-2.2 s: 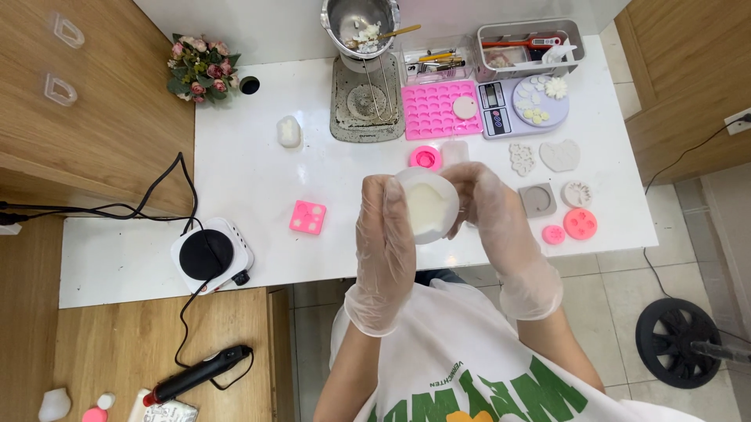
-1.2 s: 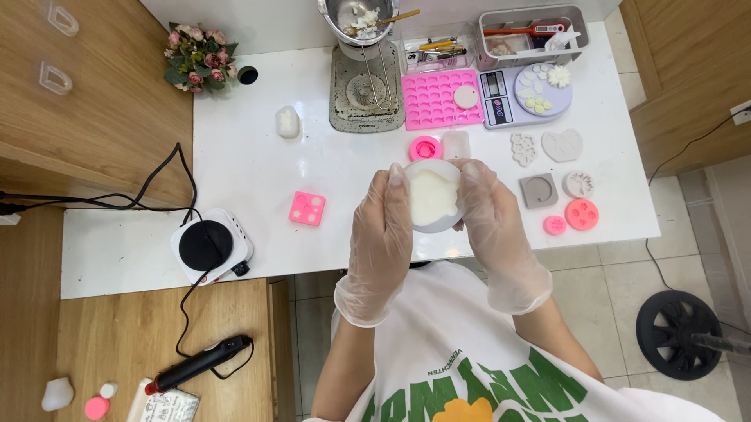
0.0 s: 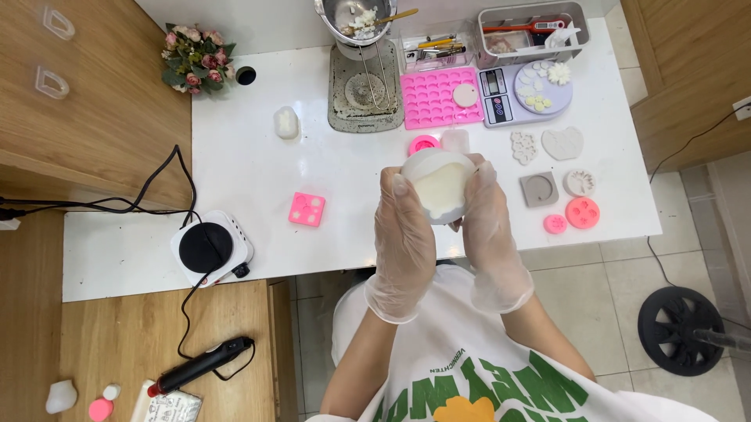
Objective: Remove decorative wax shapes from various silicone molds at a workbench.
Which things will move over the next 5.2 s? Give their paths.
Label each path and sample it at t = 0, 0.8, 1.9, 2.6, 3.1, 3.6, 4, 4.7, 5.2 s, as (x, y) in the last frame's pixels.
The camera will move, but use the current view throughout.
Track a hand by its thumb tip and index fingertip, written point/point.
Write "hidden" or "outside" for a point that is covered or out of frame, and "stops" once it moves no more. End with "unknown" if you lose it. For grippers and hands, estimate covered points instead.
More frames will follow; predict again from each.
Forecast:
translucent round silicone mold: (439, 185) (434, 204) (431, 185) (430, 192) (433, 180) (444, 199) (444, 205) (428, 211) (423, 213)
large white wax figure: (441, 190) (430, 205) (432, 183) (439, 178) (437, 184) (447, 206) (443, 205) (421, 192) (414, 192)
left hand: (397, 174)/(433, 179) (405, 173)/(411, 203) (390, 182)/(424, 190) (389, 181)/(417, 193) (402, 172)/(413, 184) (416, 178)/(427, 194) (403, 176)/(421, 200) (390, 169)/(411, 149) (401, 166)/(420, 160)
right hand: (485, 162)/(441, 163) (466, 160)/(433, 173) (476, 146)/(434, 172) (457, 153)/(429, 185) (471, 160)/(447, 157) (485, 160)/(449, 172) (481, 164)/(447, 178) (456, 186)/(430, 192) (447, 220)/(430, 207)

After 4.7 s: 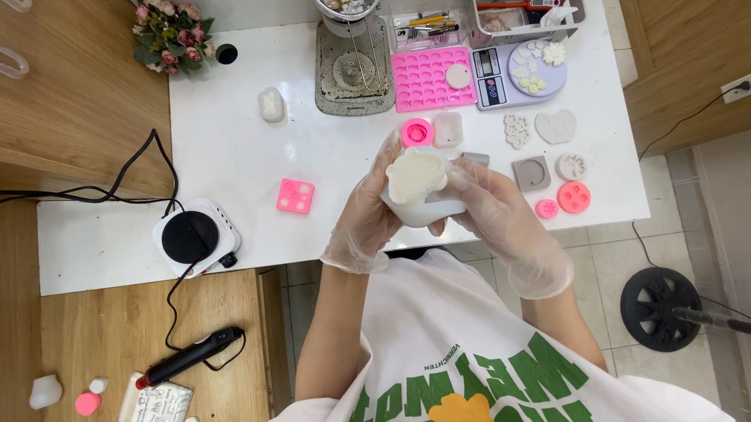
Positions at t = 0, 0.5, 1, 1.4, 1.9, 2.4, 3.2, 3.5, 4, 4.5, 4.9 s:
translucent round silicone mold: (422, 197) (417, 199) (433, 210) (429, 227) (447, 224) (415, 171) (427, 170) (378, 180) (373, 209) (362, 216) (358, 216)
large white wax figure: (415, 177) (407, 178) (435, 195) (439, 208) (455, 189) (451, 163) (459, 150) (519, 124) (499, 141) (537, 141) (556, 110)
left hand: (382, 153)/(404, 131) (393, 150)/(413, 143) (419, 154)/(422, 194) (436, 172)/(434, 210) (417, 165)/(458, 193) (428, 176)/(407, 170) (459, 187)/(417, 130) (404, 184)/(372, 155) (384, 199)/(363, 198) (368, 206)/(358, 210) (360, 209)/(350, 211)
right hand: (452, 171)/(425, 178) (442, 207)/(424, 193) (455, 212)/(480, 168) (451, 220)/(427, 190) (457, 209)/(459, 164) (451, 183)/(451, 146) (463, 157)/(470, 133) (540, 125)/(523, 113) (500, 139)/(502, 131) (551, 134)/(534, 142) (566, 112)/(557, 108)

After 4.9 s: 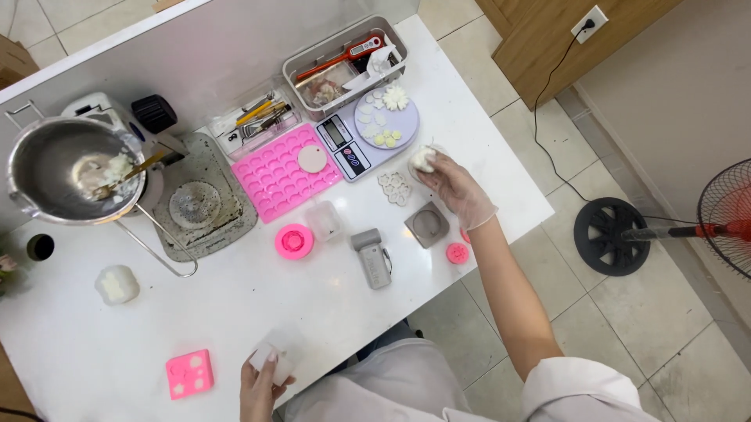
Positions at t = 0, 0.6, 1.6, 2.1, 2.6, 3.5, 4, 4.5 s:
large white wax figure: (424, 158) (410, 111) (411, 117) stops
right hand: (432, 160)/(425, 152) (408, 117)/(419, 101) (407, 131)/(407, 110) (404, 132)/(414, 106) (400, 132)/(409, 107) (408, 127)/(412, 107) (414, 126)/(404, 108) (414, 133)/(414, 108)

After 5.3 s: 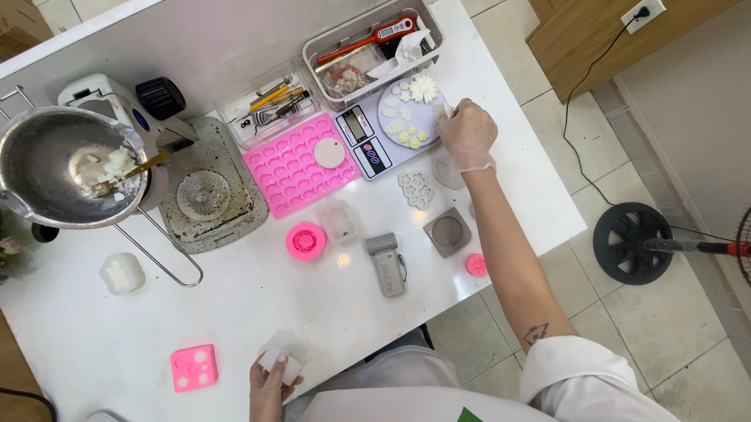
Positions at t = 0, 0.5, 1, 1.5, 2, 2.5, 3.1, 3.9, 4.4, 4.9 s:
translucent round silicone mold: (282, 361) (281, 362) (278, 361) (274, 365) outside outside (363, 240) (316, 284) stops
large white wax figure: (442, 113) (440, 110) (436, 108) (413, 111) stops
pink square flower mold: (195, 367) (195, 367) (195, 367) (195, 367) (195, 367) (195, 367) (195, 367) (185, 366) (173, 374) outside
small white wax flower: (201, 356) (201, 356) (201, 356) (201, 356) (201, 356) (201, 356) (201, 356) (190, 357) (184, 361) outside
left hand: (280, 357)/(273, 356) (279, 357)/(272, 357) (277, 359)/(270, 356) (272, 359)/(264, 360) (162, 414)/(242, 338) (246, 401)/(276, 367) outside/(210, 418) (214, 376)/(147, 385) (192, 392)/(135, 407) outside
right hand: (446, 119)/(456, 121) (436, 135)/(463, 89) (431, 119)/(448, 108) (430, 126)/(462, 101) (337, 357)/(338, 322) outside/(250, 406) (376, 239)/(364, 202) (352, 275)/(355, 250) unknown

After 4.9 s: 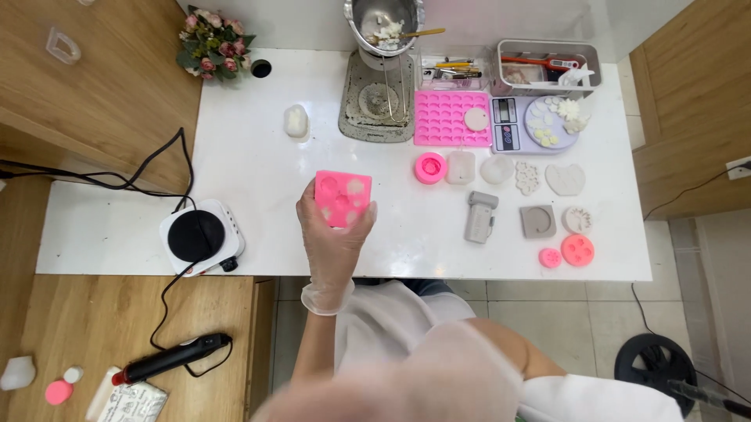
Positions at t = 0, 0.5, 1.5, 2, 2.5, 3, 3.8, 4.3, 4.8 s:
pink square flower mold: (341, 199) (399, 207) (427, 233) (426, 252) (425, 264) (399, 171) (415, 197) (417, 198) (423, 229)
small white wax flower: (356, 186) (422, 187) (436, 203) (444, 225) (443, 234) (429, 165) (448, 217) (450, 216) (444, 212)
left hand: (377, 209)/(326, 180) (386, 213)/(364, 179) (412, 219)/(416, 227) (418, 233)/(423, 245) (408, 235)/(417, 255) (373, 199)/(384, 176) (432, 213)/(415, 198) (427, 215)/(413, 195) (424, 214)/(415, 205)
right hand: (324, 394)/(306, 406) (452, 166)/(429, 173) (464, 173)/(450, 207) (466, 198)/(447, 204) (466, 202)/(444, 224) (452, 168)/(439, 183) (470, 177)/(434, 216) (475, 172)/(436, 212) (477, 182)/(449, 202)

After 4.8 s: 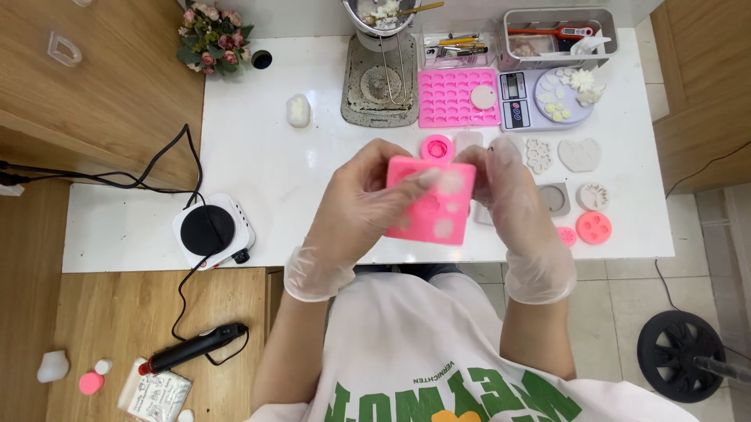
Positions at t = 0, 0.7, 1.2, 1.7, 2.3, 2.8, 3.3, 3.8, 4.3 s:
pink square flower mold: (428, 200) (420, 162) (431, 166) (433, 172) (433, 175) (428, 177) (426, 172) (420, 168) (414, 174)
small white wax flower: (449, 182) (430, 138) (442, 143) (442, 148) (451, 147) (451, 145) (463, 140) (466, 137) (503, 143)
left hand: (428, 181)/(418, 173) (416, 150)/(397, 155) (426, 168)/(406, 163) (425, 171)/(379, 125) (433, 165)/(396, 126) (440, 165)/(404, 130) (425, 157)/(395, 131) (409, 151)/(384, 134) (403, 157)/(385, 139)
right hand: (483, 148)/(455, 171) (445, 154)/(455, 125) (428, 166)/(467, 115) (431, 172)/(469, 121) (437, 168)/(467, 120) (448, 157)/(461, 128) (465, 143)/(464, 128) (502, 133)/(464, 122) (514, 144)/(502, 134)

